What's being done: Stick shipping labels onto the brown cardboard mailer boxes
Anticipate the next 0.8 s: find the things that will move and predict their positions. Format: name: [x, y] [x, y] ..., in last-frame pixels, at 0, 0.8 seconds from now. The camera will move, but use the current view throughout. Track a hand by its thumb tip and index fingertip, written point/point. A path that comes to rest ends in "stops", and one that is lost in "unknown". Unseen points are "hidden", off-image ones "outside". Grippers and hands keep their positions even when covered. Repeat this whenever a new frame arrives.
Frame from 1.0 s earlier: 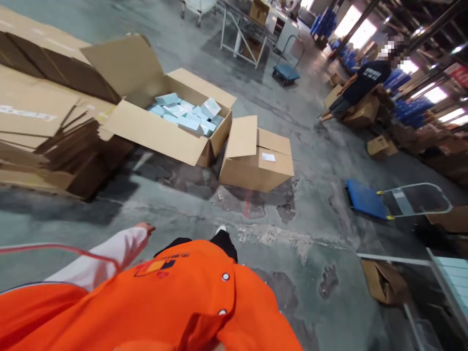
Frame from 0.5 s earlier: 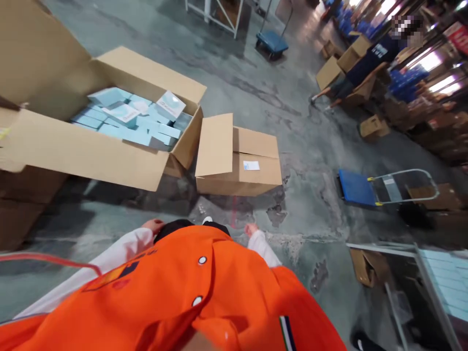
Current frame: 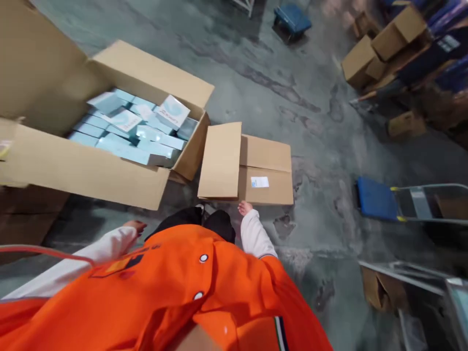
right hand: [240, 198]/[238, 201] [256, 183]/[252, 174]

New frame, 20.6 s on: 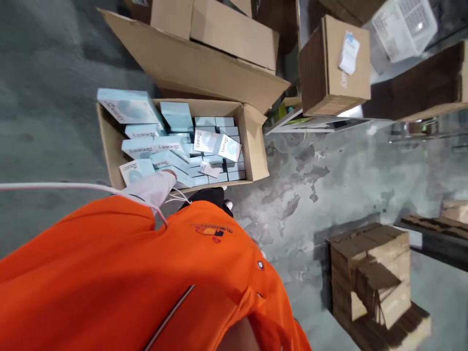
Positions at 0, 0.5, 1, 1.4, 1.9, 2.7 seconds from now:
light blue product box: [174, 169] [175, 171] [174, 174] [198, 174] [250, 197] [254, 201]

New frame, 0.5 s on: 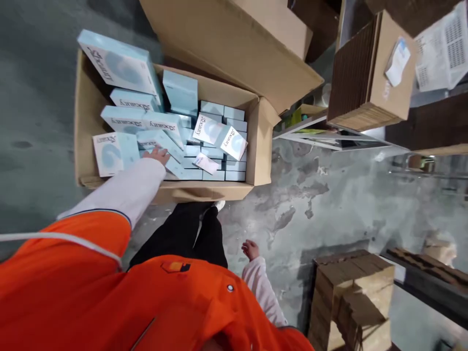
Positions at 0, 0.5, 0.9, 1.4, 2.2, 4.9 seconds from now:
light blue product box: [165, 156] [162, 160] [194, 166] [269, 216] [276, 224] hidden
left hand: [169, 161]/[172, 157] [150, 176]/[158, 169] [159, 191]/[160, 141] [220, 209]/[231, 198] unknown
right hand: [243, 238]/[243, 241] [216, 186]/[204, 194] [221, 176]/[224, 167] [292, 199]/[281, 189] [292, 204]/[291, 189] [339, 202]/[336, 198]

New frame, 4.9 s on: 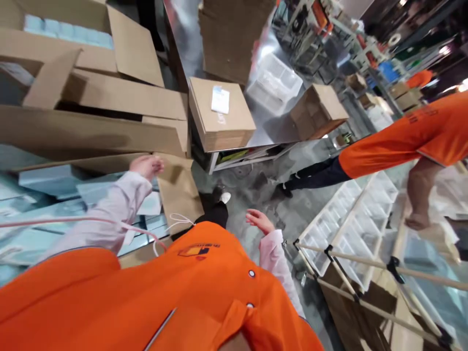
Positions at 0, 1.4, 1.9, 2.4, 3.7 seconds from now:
stack of white shipping labels: hidden [272, 101] [285, 108] [270, 127] [257, 101]
left hand: [160, 159]/[159, 158] [278, 92]/[270, 98] [291, 98]/[284, 104] [288, 69]/[285, 65] [259, 94]/[250, 97]
right hand: [245, 215]/[245, 211] [273, 91]/[266, 100] [291, 103]/[287, 102] [268, 120]/[269, 123] [258, 102]/[256, 102]

